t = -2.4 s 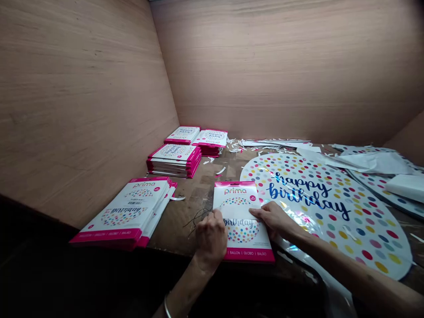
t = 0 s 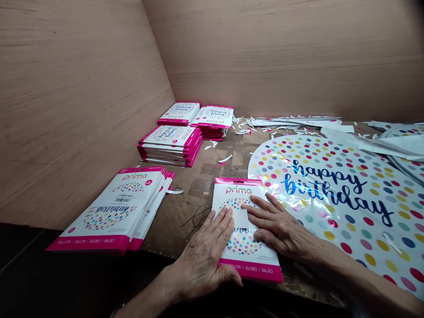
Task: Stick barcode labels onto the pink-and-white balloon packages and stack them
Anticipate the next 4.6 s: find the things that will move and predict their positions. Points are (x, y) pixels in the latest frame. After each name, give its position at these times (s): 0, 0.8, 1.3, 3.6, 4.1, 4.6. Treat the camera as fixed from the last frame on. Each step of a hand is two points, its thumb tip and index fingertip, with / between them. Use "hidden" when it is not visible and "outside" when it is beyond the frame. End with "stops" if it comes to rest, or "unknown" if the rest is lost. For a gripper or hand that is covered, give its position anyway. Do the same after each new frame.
left hand: (240, 286)/(236, 223) (236, 290)/(240, 222) (233, 282)/(245, 224) unknown
right hand: (257, 235)/(245, 225) (257, 246)/(245, 226) (260, 246)/(256, 219) outside outside outside

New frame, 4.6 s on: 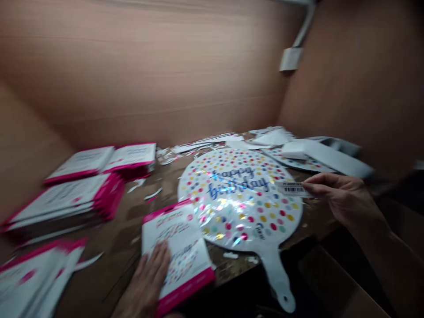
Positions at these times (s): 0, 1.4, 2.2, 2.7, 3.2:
white barcode label: (293, 187) (180, 247) stops
left hand: (178, 311)/(172, 256) outside/(177, 264) outside/(181, 268) outside/(181, 268) outside/(181, 266)
right hand: (302, 185)/(304, 184) (185, 241)/(186, 245) (181, 236)/(179, 242) (184, 238)/(187, 242) (189, 235)/(192, 221)

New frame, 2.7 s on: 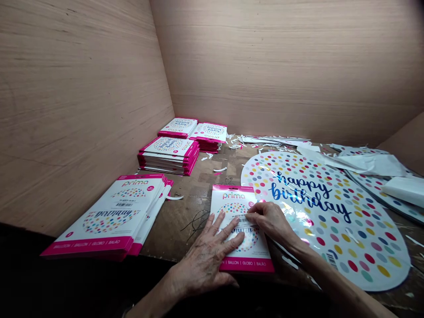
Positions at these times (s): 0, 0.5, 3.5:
pink-and-white balloon package: (238, 226) (238, 226) (127, 233)
white barcode label: (240, 217) (239, 218) (117, 226)
left hand: (240, 291)/(246, 236) (238, 287)/(245, 235) (48, 259)/(78, 263)
right hand: (249, 213)/(248, 218) (253, 214)/(255, 204) (129, 228)/(134, 222)

